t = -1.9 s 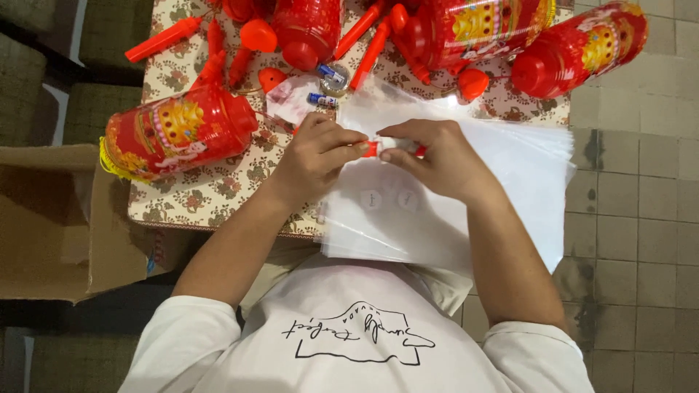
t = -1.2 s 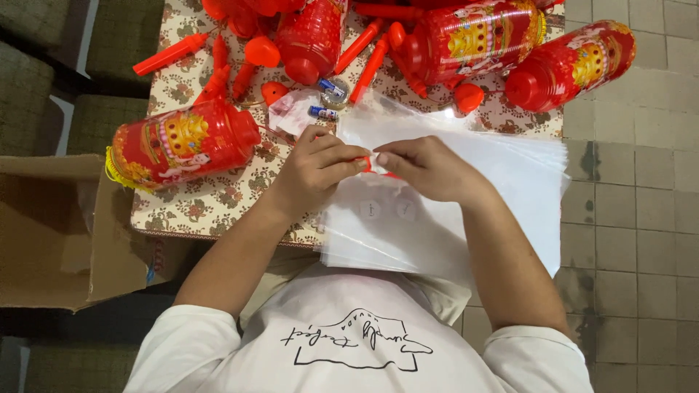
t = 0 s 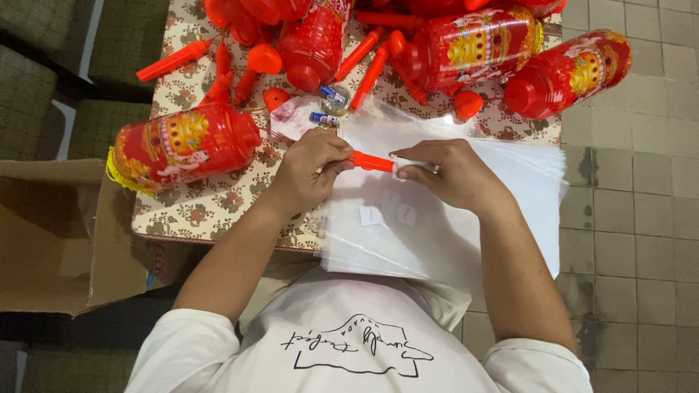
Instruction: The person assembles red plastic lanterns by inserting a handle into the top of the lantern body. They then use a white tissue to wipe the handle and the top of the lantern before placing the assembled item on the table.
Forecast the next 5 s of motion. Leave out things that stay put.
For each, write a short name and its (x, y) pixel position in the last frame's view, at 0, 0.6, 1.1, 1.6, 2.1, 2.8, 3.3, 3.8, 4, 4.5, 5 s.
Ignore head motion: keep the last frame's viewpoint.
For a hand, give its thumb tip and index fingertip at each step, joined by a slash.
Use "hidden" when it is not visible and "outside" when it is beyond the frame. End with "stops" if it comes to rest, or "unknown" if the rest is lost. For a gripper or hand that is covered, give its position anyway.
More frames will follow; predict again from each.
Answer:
white tissue: (408, 167) (390, 159) (374, 163) (375, 165) (378, 161) (379, 161) (381, 161) (385, 160) (387, 159) (388, 159) (373, 152)
left hand: (356, 161)/(350, 159) (361, 160)/(352, 161) (366, 166)/(363, 165) (366, 166)/(365, 165) (362, 168)/(364, 163) (362, 163)/(365, 161) (361, 162)/(364, 162) (362, 164)/(365, 165) (361, 165)/(365, 166) (361, 163)/(363, 168) (357, 166)/(361, 161)
right hand: (396, 171)/(392, 154) (379, 166)/(379, 143) (366, 167)/(363, 151) (368, 167)/(362, 155) (371, 163)/(364, 152) (369, 164)/(364, 151) (369, 165)/(366, 153) (371, 165)/(369, 152) (373, 164)/(369, 152) (377, 165)/(372, 152) (370, 163)/(364, 147)

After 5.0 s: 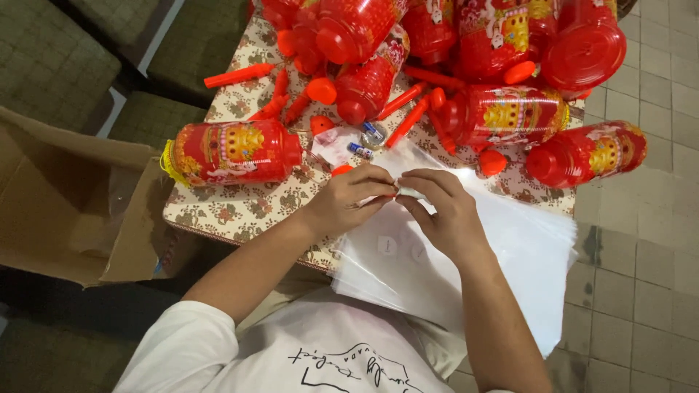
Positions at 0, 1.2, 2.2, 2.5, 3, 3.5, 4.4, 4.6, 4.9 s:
red plastic lantern handle: (395, 191) (420, 182) (422, 180) (420, 182) (415, 178) (419, 179) stops
white tissue: (406, 188) (467, 165) (463, 164) (456, 159) (434, 168) (434, 165) (432, 168) (427, 182) (436, 170)
left hand: (391, 197)/(396, 193) (397, 202)/(395, 196) (395, 201)/(400, 190) (397, 208)/(403, 195) (396, 205)/(409, 180) stops
right hand: (401, 196)/(400, 181) (453, 170)/(472, 158) (465, 172)/(468, 167) (456, 172)/(463, 165) (436, 176)/(440, 164) (440, 178)/(444, 166) (437, 182)/(443, 169) (420, 186)/(431, 172) (431, 180)/(445, 169)

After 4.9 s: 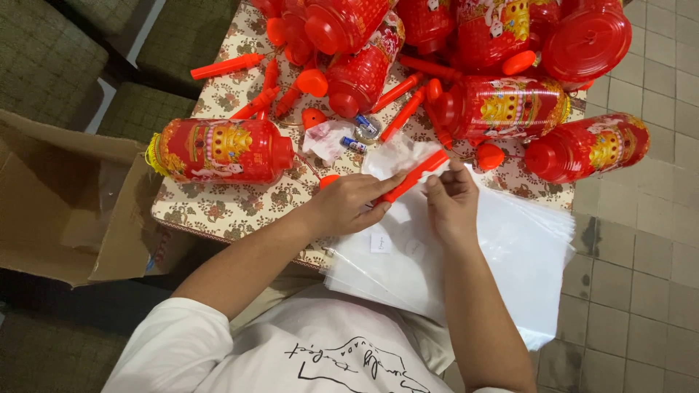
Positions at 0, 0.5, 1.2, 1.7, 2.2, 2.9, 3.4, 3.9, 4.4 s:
red plastic lantern handle: (414, 177) (413, 177) (413, 169) (413, 163) (412, 166) (400, 196) (394, 196) (390, 185) (396, 196)
white tissue: (430, 166) (423, 181) (460, 150) (416, 175) (452, 154) (409, 190) (413, 198) (418, 188) (417, 201)
left hand: (388, 203)/(405, 176) (388, 202)/(409, 172) (378, 198)/(396, 168) (383, 191)/(395, 166) (383, 190)/(392, 171) (389, 193)/(395, 191) (389, 200)/(394, 180) (383, 187)/(383, 179) (383, 191)/(388, 193)
right hand: (425, 177)/(440, 165) (411, 183)/(419, 164) (455, 172)/(461, 161) (413, 186)/(416, 174) (440, 172)/(444, 157) (407, 197)/(402, 179) (409, 203)/(405, 184) (413, 196)/(409, 169) (413, 206)/(405, 184)

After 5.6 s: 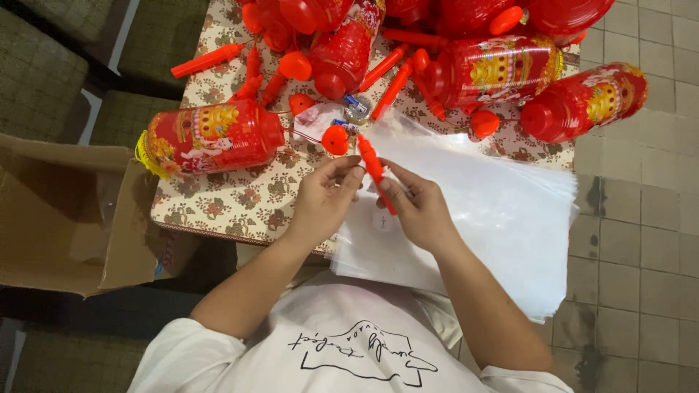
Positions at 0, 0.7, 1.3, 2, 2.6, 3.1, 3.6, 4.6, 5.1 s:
red plastic lantern handle: (377, 175) (355, 201) (344, 205) (345, 193) (345, 204) (348, 206) (347, 181) (365, 189) (392, 194)
white tissue: (371, 178) (373, 170) (354, 164) (374, 149) (355, 162) (356, 160) (370, 146) (361, 155) (371, 175)
left hand: (361, 171)/(359, 164) (353, 171)/(366, 173) (346, 187)/(361, 181) (348, 182)/(351, 157) (342, 181)/(359, 181) (345, 183)/(354, 172) (349, 185)/(342, 151) (372, 203)/(352, 178) (352, 173)/(360, 147)
right hand: (382, 181)/(379, 162) (366, 172)/(371, 159) (360, 173)/(349, 158) (387, 152)/(380, 137) (365, 169)/(357, 160) (364, 172)/(355, 164) (385, 154)/(378, 140) (364, 155)/(365, 147) (371, 173)/(370, 161)

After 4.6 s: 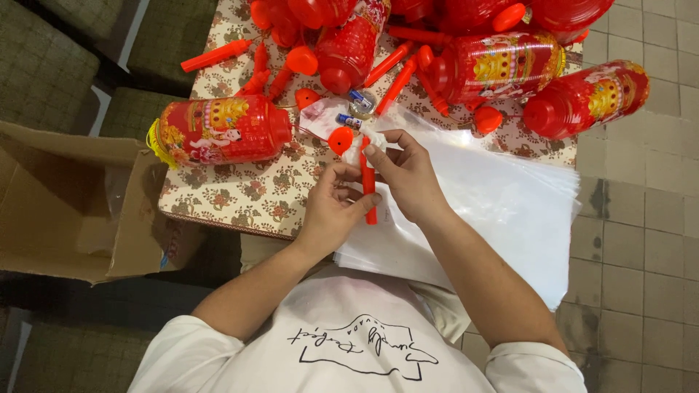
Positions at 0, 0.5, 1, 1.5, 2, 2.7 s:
red plastic lantern handle: (369, 181) (395, 187) (408, 178) (440, 190) (444, 191) (449, 192)
white tissue: (366, 147) (376, 167) (409, 164) (377, 162) (392, 170) (369, 174)
red lantern body with gold print and yellow tassel: (221, 131) (221, 131) (221, 144) (225, 149) (234, 157) (243, 161)
round red lantern cap: (341, 140) (339, 138) (347, 150) (355, 161) (361, 171) (360, 172)
left hand: (376, 195)/(357, 171) (356, 164)/(365, 140) (370, 170)/(369, 165) (374, 171)/(376, 167) (351, 188)/(364, 161) (356, 177)/(358, 167)
right hand: (369, 147)/(370, 140) (376, 166)/(375, 154) (406, 174)/(401, 160) (386, 174)/(376, 155) (399, 170)/(386, 157) (371, 180)/(362, 154)

